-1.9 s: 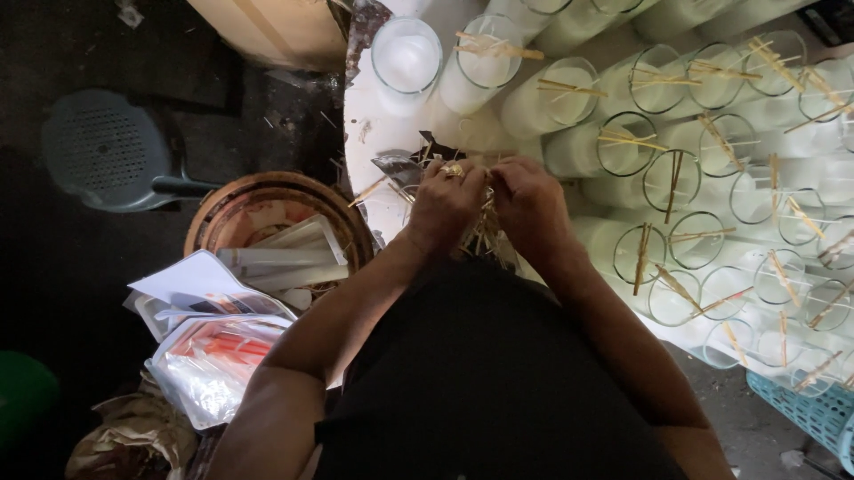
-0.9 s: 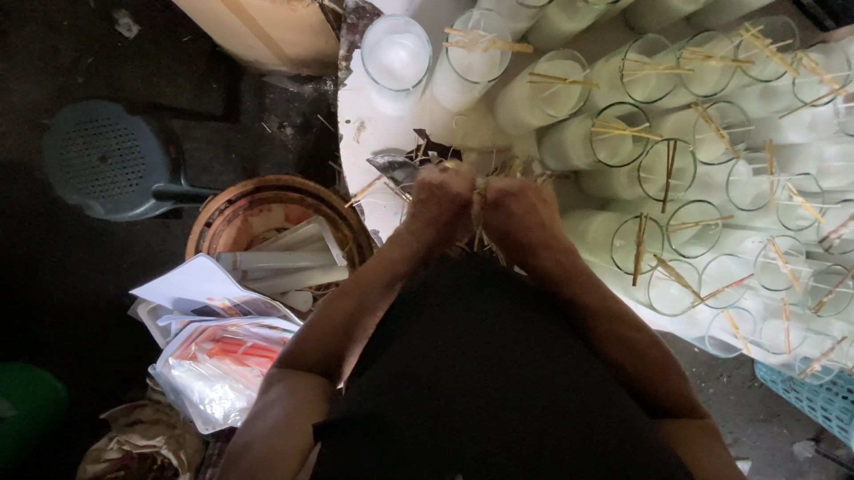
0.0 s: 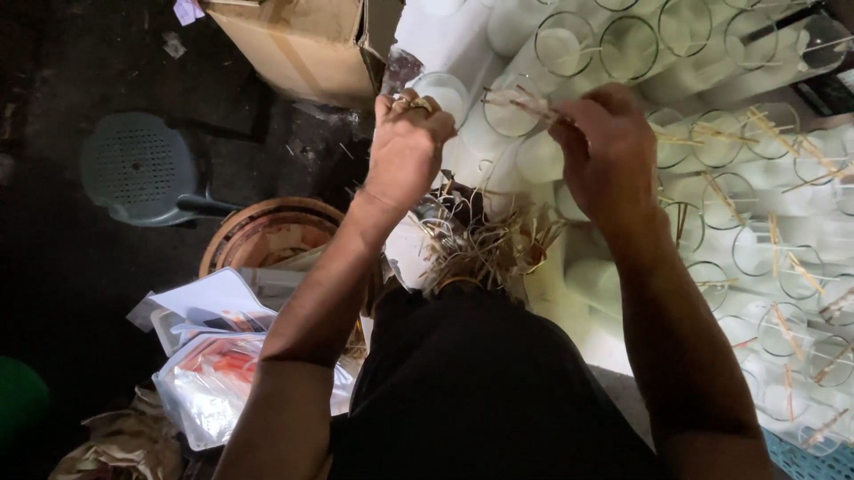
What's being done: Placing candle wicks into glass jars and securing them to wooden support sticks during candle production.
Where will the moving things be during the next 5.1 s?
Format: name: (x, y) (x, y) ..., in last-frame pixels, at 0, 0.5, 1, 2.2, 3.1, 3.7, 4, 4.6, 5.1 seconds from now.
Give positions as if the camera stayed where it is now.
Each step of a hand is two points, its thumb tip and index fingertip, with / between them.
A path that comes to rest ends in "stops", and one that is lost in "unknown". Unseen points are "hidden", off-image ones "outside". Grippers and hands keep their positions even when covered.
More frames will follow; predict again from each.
glass candle jar with white wax: (439, 100) (439, 100) (439, 100) (439, 100) (439, 100) (439, 100) (439, 100) (436, 109) (462, 59)
wax-coated pair of wooden sticks: (532, 108) (464, 82) (436, 100) (423, 111) (425, 110) (429, 109) (432, 107) (448, 98) (469, 47)
left hand: (435, 124)/(447, 135) (416, 82)/(422, 89) (416, 94)/(420, 85) (397, 117)/(418, 114) (396, 121)/(419, 112) (404, 121)/(421, 114) (398, 129)/(417, 115) (436, 152)/(397, 76) (471, 103)/(429, 39)
right hand: (552, 123)/(552, 106) (493, 81)/(489, 84) (470, 90)/(464, 109) (431, 112)/(427, 113) (436, 111)/(431, 111) (443, 110)/(443, 112) (447, 101)/(441, 108) (502, 122)/(504, 100) (580, 93)/(575, 76)

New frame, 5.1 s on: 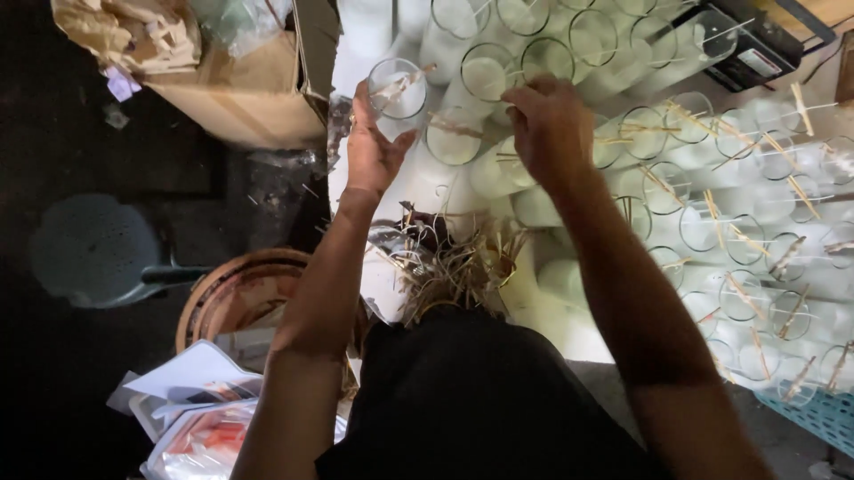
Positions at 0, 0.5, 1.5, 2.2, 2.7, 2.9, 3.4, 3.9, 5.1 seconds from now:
glass candle jar with white wax: (484, 77) (486, 63) (375, 162) (383, 163) stops
pale pair of wooden sticks: hidden hidden hidden hidden hidden hidden hidden (455, 245) (471, 169)
left hand: (414, 133)/(361, 82) (417, 194)/(397, 158) (384, 247)/(368, 224) (403, 252)/(386, 225) (401, 253)/(383, 227) (385, 253)/(375, 232) (400, 290)/(393, 280) (433, 313)/(424, 307) (404, 155)/(402, 138)
right hand: (510, 111)/(502, 97) (504, 73)/(510, 85) (371, 189)/(392, 191) (405, 149)/(410, 173) (368, 143)/(362, 141) (422, 187)/(433, 205) (486, 231)/(489, 235) (445, 252)/(445, 250) (476, 179)/(475, 179)

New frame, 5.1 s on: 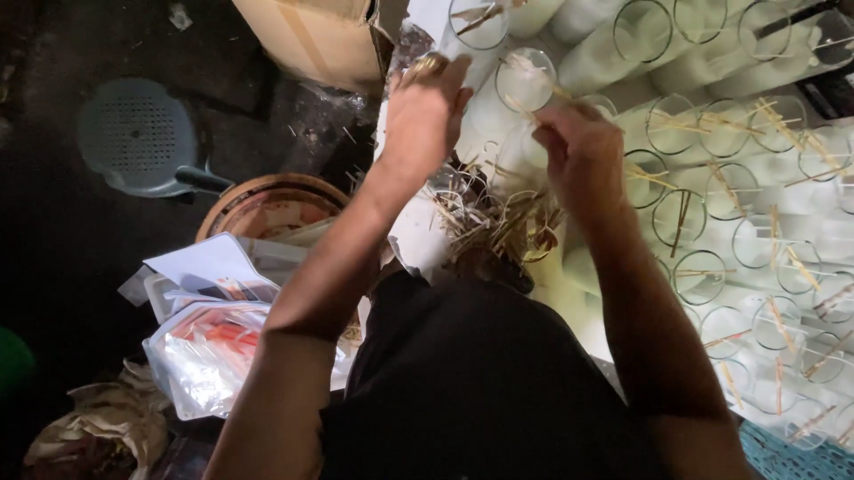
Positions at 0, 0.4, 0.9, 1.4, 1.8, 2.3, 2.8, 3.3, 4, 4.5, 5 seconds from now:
pale pair of wooden sticks: (532, 115) (496, 80) (444, 92) (441, 92) (436, 92) (423, 100) (427, 98) (437, 91) stops
thin wooden stick: hidden hidden hidden hidden hidden hidden hidden hidden (397, 199) (438, 183) (436, 202)
left hand: (465, 89)/(469, 70) (428, 77)/(426, 81) (410, 78)/(423, 88) (418, 80)/(426, 80) (424, 86)/(434, 85) (388, 104)/(408, 98) (386, 107)/(403, 107) (388, 114)/(393, 84) (387, 211)/(380, 201) (422, 202)/(424, 202) (432, 208)/(431, 203)
right hand: (535, 127)/(534, 126) (523, 85)/(509, 81) (497, 94)/(469, 100) (488, 88)/(463, 101) (464, 84)/(459, 103) (451, 90)/(441, 105) (445, 87)/(442, 98) (455, 88)/(452, 70) (493, 217)/(502, 215) (480, 216)/(489, 213) (481, 222)/(485, 220)

